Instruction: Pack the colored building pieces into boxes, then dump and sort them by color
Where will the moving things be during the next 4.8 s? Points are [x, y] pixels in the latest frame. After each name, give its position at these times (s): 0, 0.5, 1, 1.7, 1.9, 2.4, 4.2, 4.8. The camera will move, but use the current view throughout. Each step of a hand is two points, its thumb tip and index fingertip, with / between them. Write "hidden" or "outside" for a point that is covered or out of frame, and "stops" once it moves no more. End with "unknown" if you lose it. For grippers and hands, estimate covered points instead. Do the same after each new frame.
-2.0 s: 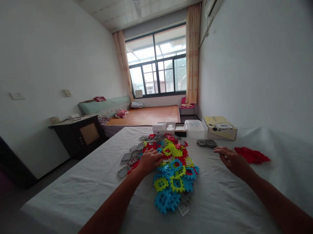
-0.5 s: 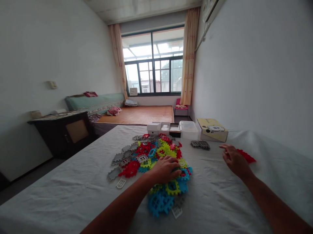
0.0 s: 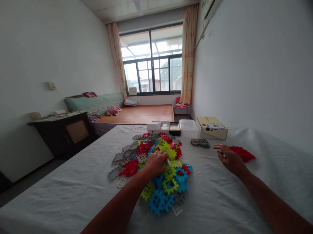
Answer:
red building piece: hidden [175, 155] [228, 145] [232, 153] [232, 153] hidden hidden hidden
blue open frame piece: hidden hidden hidden [157, 161] [157, 161] [157, 161] hidden [284, 183]
lime square frame piece: [170, 186] [170, 186] [170, 186] [170, 186] [170, 186] [170, 186] [170, 186] [166, 169]
left hand: [164, 164]/[168, 161] [170, 157]/[173, 155] [164, 154]/[165, 152] [128, 148]/[128, 148] [140, 146]/[140, 145] [160, 165]/[162, 160] [167, 164]/[171, 161] [170, 176]/[174, 167]
right hand: [218, 153]/[213, 148] [198, 159]/[192, 153] [229, 146]/[229, 142] [238, 150]/[238, 144] [234, 150]/[233, 145] [224, 151]/[221, 146] unknown

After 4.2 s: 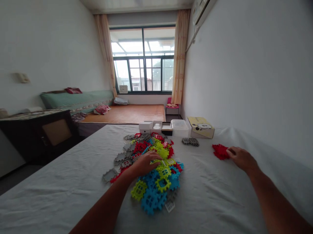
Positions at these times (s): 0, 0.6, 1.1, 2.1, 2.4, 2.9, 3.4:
lime square frame piece: [163, 184] [159, 168] [168, 167] [218, 172] stops
lime square window piece: [164, 172] [164, 172] [164, 172] [164, 172] [158, 170] [181, 171] [217, 167]
left hand: [161, 163]/[164, 160] [163, 175]/[167, 166] [172, 168]/[175, 165] [163, 169]/[165, 165] [158, 174]/[163, 170] [177, 170]/[180, 165] [162, 156]/[164, 154]

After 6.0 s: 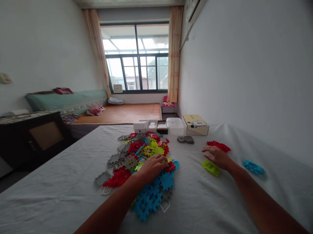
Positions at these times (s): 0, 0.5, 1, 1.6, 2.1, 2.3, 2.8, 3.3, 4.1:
small red gear piece: [170, 167] [170, 167] hidden hidden [189, 140] [214, 139] [214, 146] hidden hidden
lime ring gear piece: hidden hidden hidden hidden hidden hidden hidden [153, 160] [181, 152]
left hand: [166, 169]/[170, 168] [162, 168]/[163, 168] [163, 171]/[165, 169] [161, 167]/[163, 167] [157, 161]/[159, 162] [157, 162]/[159, 162] [150, 156]/[153, 155] [152, 164]/[154, 160] [161, 160]/[163, 157]
right hand: [205, 155]/[202, 152] [201, 153]/[199, 153] [172, 159]/[168, 157] [166, 172]/[165, 170] [196, 140]/[194, 140] [221, 138]/[218, 137] [221, 143]/[220, 138] [200, 145]/[196, 142] [186, 152]/[183, 148]

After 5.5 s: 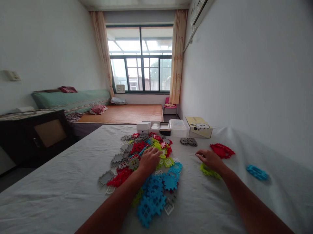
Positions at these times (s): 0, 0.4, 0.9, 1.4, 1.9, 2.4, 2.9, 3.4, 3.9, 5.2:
lime toothed piece: [160, 154] [172, 160] [205, 159] [206, 168] [206, 168] [206, 168] hidden hidden hidden hidden
lime ring gear piece: hidden hidden hidden hidden hidden [152, 153] [171, 163] [211, 155] [213, 167] [204, 168]
left hand: [160, 158]/[163, 153] [169, 159]/[171, 158] [161, 158]/[166, 158] [156, 159]/[159, 157] [156, 165]/[163, 156] [151, 154]/[154, 150] [168, 162]/[170, 158] [165, 162]/[168, 159] [163, 162]/[167, 161] [150, 158]/[152, 158]
right hand: [196, 155]/[196, 156] [180, 162]/[176, 155] [205, 156]/[204, 157] [205, 154]/[204, 156] [199, 156]/[198, 157] [198, 156]/[196, 157] [178, 167]/[173, 160] [211, 151]/[211, 152] [213, 163]/[217, 166] [203, 157]/[202, 159]

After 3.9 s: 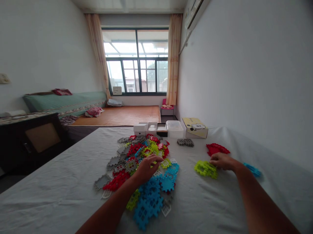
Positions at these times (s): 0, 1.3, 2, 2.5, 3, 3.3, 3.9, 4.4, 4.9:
lime ring gear piece: [209, 166] [200, 168] hidden hidden hidden hidden hidden hidden hidden
lime square lattice piece: hidden [152, 166] [170, 171] [179, 165] [199, 164] [201, 165] [199, 168] hidden hidden
left hand: [160, 164]/[164, 163] [147, 160]/[149, 160] [167, 170]/[169, 169] [167, 174]/[170, 168] [153, 182]/[155, 173] [151, 175]/[153, 171] [152, 172]/[154, 166] [154, 182]/[155, 176] [151, 177]/[155, 175]
right hand: [209, 163]/[213, 165] [199, 157]/[199, 159] [176, 177]/[169, 172] [184, 172]/[178, 162] [201, 166]/[199, 159] [203, 168]/[200, 161] [192, 159]/[191, 159] [191, 158]/[190, 159] [190, 161]/[188, 161]

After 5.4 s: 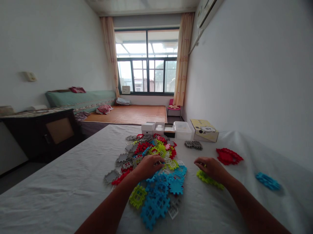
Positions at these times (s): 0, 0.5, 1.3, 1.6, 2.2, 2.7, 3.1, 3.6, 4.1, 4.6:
solid lime gear piece: hidden hidden [161, 150] [161, 150] [159, 152] [171, 172] [203, 156] [204, 164] [204, 164] hidden
left hand: [164, 166]/[166, 164] [166, 166]/[169, 164] [157, 161]/[160, 161] [161, 168]/[166, 161] [158, 160]/[159, 159] [171, 165]/[174, 165] [168, 162]/[173, 160] [172, 170]/[173, 169] [165, 163]/[164, 162] [171, 168]/[174, 166]
right hand: [197, 164]/[195, 166] [195, 165]/[194, 167] [198, 164]/[196, 165] [197, 161]/[195, 162] [197, 160]/[195, 160] [178, 178]/[173, 165] [208, 159]/[203, 154] [205, 159]/[202, 157] [201, 160]/[197, 159] [196, 162]/[192, 161]

